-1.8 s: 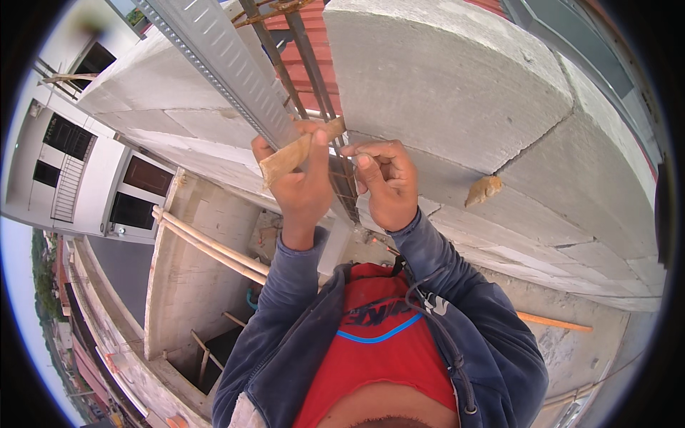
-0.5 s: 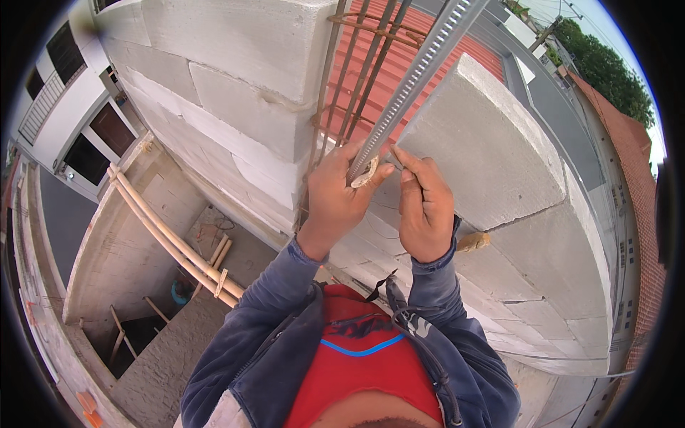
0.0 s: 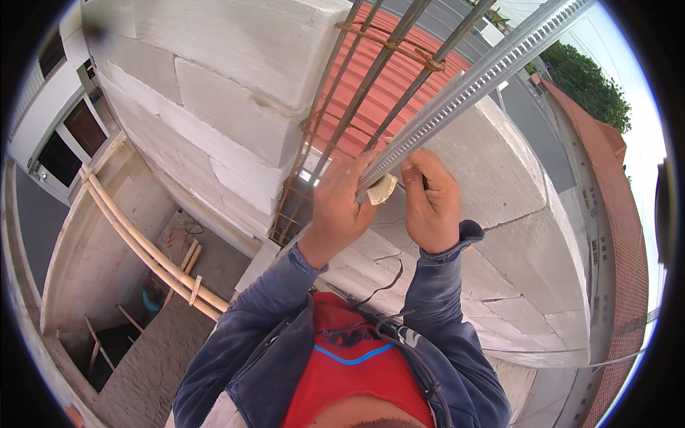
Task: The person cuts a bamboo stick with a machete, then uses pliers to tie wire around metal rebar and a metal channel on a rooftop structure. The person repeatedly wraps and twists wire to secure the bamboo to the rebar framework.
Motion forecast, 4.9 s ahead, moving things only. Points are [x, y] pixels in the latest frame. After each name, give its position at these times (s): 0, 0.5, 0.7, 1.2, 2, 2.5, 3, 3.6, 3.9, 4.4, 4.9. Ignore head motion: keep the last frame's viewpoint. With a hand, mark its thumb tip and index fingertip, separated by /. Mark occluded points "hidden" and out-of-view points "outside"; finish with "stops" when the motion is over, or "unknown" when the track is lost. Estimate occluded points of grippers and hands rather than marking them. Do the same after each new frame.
split bamboo strip: [381, 189] [385, 185] [390, 188] [382, 189] [360, 184] [347, 183] [356, 188] [374, 185] [365, 184] [358, 185] [365, 178]
long galvanized metal channel: [460, 94] [462, 97] [464, 105] [444, 111] [391, 114] [364, 115] [373, 124] [403, 124] [395, 119] [388, 113] [389, 111]
thin tie wire: hidden hidden hidden hidden hidden [379, 196] [378, 200] [366, 242] [370, 235] [369, 230] [379, 178]
left hand: [385, 180]/[375, 152] [380, 182]/[368, 140] [381, 186]/[372, 147] [379, 183]/[367, 143] [376, 184]/[354, 144] [366, 183]/[355, 159] [369, 185]/[360, 157] [380, 191]/[366, 170] [367, 185]/[364, 152] [371, 190]/[363, 154] [354, 197]/[349, 152]
right hand: [406, 164]/[394, 148] [393, 157]/[379, 147] [409, 172]/[397, 168] [395, 170]/[385, 161] [358, 217]/[366, 208] [374, 221]/[377, 208] [382, 213]/[382, 205] [385, 201]/[381, 198] [384, 209]/[384, 197] [387, 199]/[383, 188] [383, 190]/[382, 183]

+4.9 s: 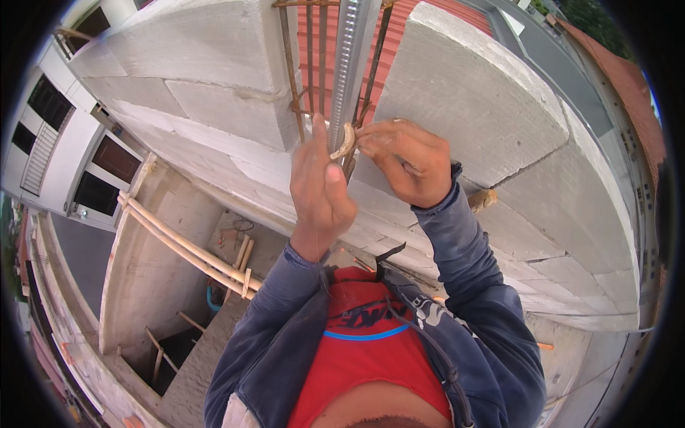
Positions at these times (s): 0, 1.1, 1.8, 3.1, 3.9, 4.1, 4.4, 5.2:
split bamboo strip: [345, 142] [328, 153] [328, 133] [315, 174] [313, 175] [325, 164] [339, 170] [329, 167]
long galvanized metal channel: [351, 66] [314, 59] [319, 98] [245, 61] [209, 92] [280, 66] [369, 66] [306, 72]
thin tie wire: [362, 139] [384, 261] [440, 103] [441, 156] [436, 179] [440, 156] [437, 146] [438, 156]
left hand: [336, 164]/[323, 120] [381, 178]/[363, 194] [334, 168]/[338, 118] [334, 185]/[329, 162] [327, 174]/[323, 155] [335, 167]/[332, 150] [351, 179]/[346, 154] [317, 189]/[327, 140]
right hand: [371, 151]/[365, 143] [345, 175]/[347, 155] [342, 153]/[336, 173] [326, 185]/[318, 195] [326, 186]/[319, 192] [335, 174]/[322, 183] [351, 166]/[336, 179] [339, 176]/[327, 186]

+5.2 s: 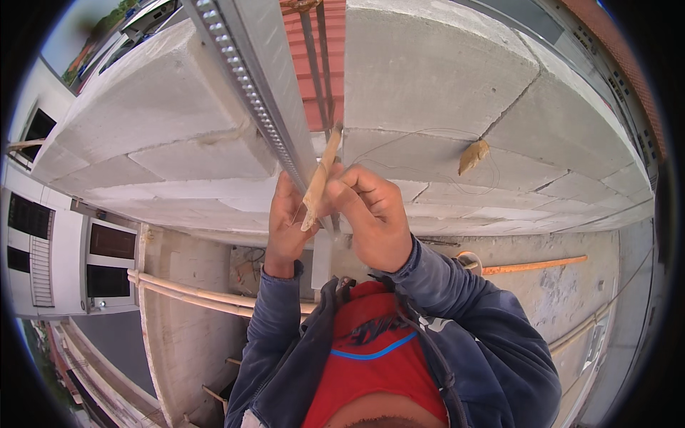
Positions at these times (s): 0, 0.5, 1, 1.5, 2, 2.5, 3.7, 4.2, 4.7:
split bamboo strip: [321, 180] [315, 195] [312, 202] [298, 201] [323, 164] [293, 166] hidden hidden [285, 143]
long galvanized metal channel: [262, 96] [198, 112] [168, 144] [138, 175] [256, 85] [215, 130] hidden hidden [335, 215]
thin tie wire: [423, 132] [427, 155] [439, 174] [432, 197] [423, 121] [411, 152] hidden hidden hidden
pincer pliers with orange-banded handles: hidden hidden hidden hidden hidden [485, 255] [425, 285] [424, 288] [456, 298]
left hand: [319, 206]/[309, 154] [316, 161]/[326, 150] [312, 161]/[320, 148] [314, 153]/[323, 131] [312, 121]/[330, 117] [210, 237]/[296, 133] unknown
right hand: [336, 187]/[328, 200] [324, 214]/[320, 223] [318, 231]/[318, 237] [315, 239]/[313, 241] [342, 176]/[335, 195] [323, 169]/[313, 189] [423, 292]/[423, 290] [426, 297]/[429, 293] [465, 301]/[472, 306]

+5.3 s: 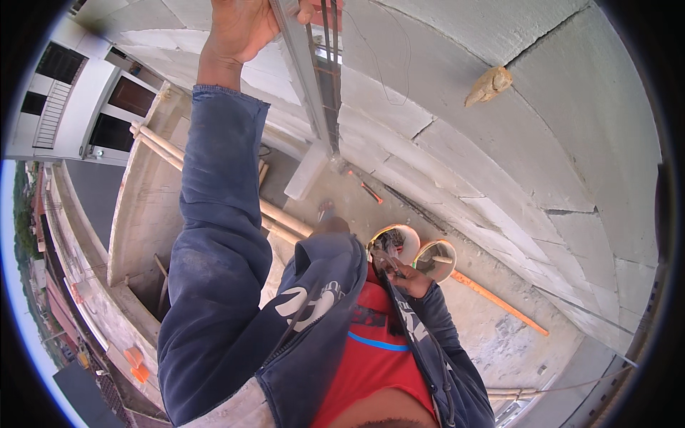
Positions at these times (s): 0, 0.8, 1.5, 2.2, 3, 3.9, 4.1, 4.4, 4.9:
long galvanized metal channel: [305, 75] outside outside outside outside outside outside outside outside
thin tie wire: [380, 64] [380, 64] [380, 64] [375, 71] [351, 83] [575, 38] [581, 26] [555, 2] [531, 7]
pincer pliers with orange-banded handles: [387, 265] [441, 82] [419, 47] [405, 56] [381, 79] [419, 54] [414, 54] [411, 64] [392, 80]
left hand: outside outside outside outside outside outside outside outside [237, 2]/outside
right hand: [387, 280]/[380, 263] [452, 83]/[451, 46] [420, 32]/[424, 11] [410, 59]/[402, 16] [368, 63]/[377, 59] [457, 26]/outside [460, 29]/outside [453, 55]/[431, 6] [417, 75]/[403, 31]

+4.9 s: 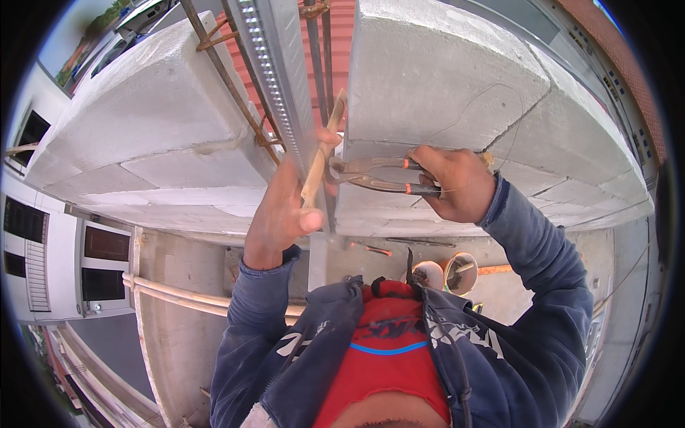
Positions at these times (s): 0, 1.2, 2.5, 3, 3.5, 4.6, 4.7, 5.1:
split bamboo strip: [322, 153] [323, 178] [334, 159] stops
long galvanized metal channel: [280, 86] [342, 79] [281, 201] stops
thin tie wire: [492, 88] [354, 170] [357, 165] [379, 147] [412, 181] hidden hidden hidden
pincer pliers with orange-banded handles: [383, 175] [393, 190] [400, 184] [400, 180] [393, 195] [433, 250] [433, 264] [435, 306]
left hand: [316, 223]/[326, 132] [355, 242]/[331, 128] [352, 214]/[362, 143] [289, 171]/[365, 120] [306, 155]/[359, 112] [377, 247]/[378, 260] [360, 267]/[363, 276] [347, 293]/[351, 299]
right hand: [430, 191]/[410, 161] [406, 248]/[429, 230] [405, 234]/[441, 224] [406, 231]/[439, 221] [404, 233]/[432, 249] [439, 265]/[418, 265] [438, 274]/[425, 274] [433, 314]/[435, 316]

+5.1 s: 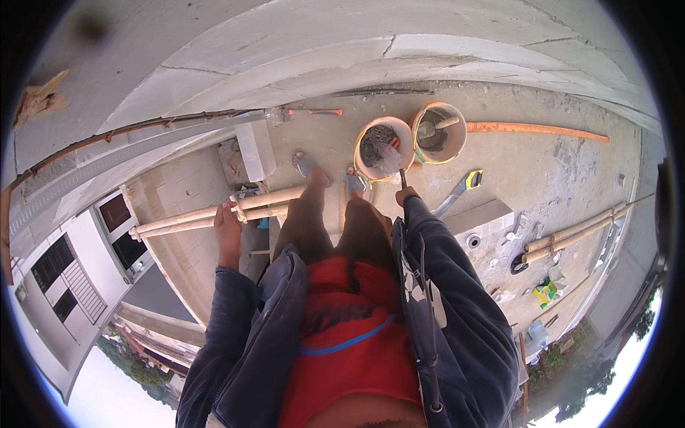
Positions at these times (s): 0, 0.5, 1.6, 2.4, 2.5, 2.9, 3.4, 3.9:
long galvanized metal channel: [118, 166] [118, 166] [118, 166] [41, 120] [44, 112] [61, 67] [71, 48] [78, 59]
thin tie wire: hidden hidden [204, 161] [298, 162] [299, 164] [254, 132] [250, 126] [249, 132]
pincer pliers with orange-banded handles: [402, 179] [421, 188] hidden hidden hidden hidden hidden hidden
left hand: [226, 202]/[237, 205] [275, 180]/[283, 180] [76, 223]/[80, 214] [18, 175]/[19, 162] [19, 174]/[21, 161] [32, 180]/[22, 157] unknown
right hand: [399, 190]/[405, 192] [407, 195]/[416, 193] [228, 150]/[221, 152] [312, 141]/[307, 137] [308, 145]/[303, 141] [266, 132]/[261, 129] [248, 117]/[246, 115] [249, 130]/[247, 128]

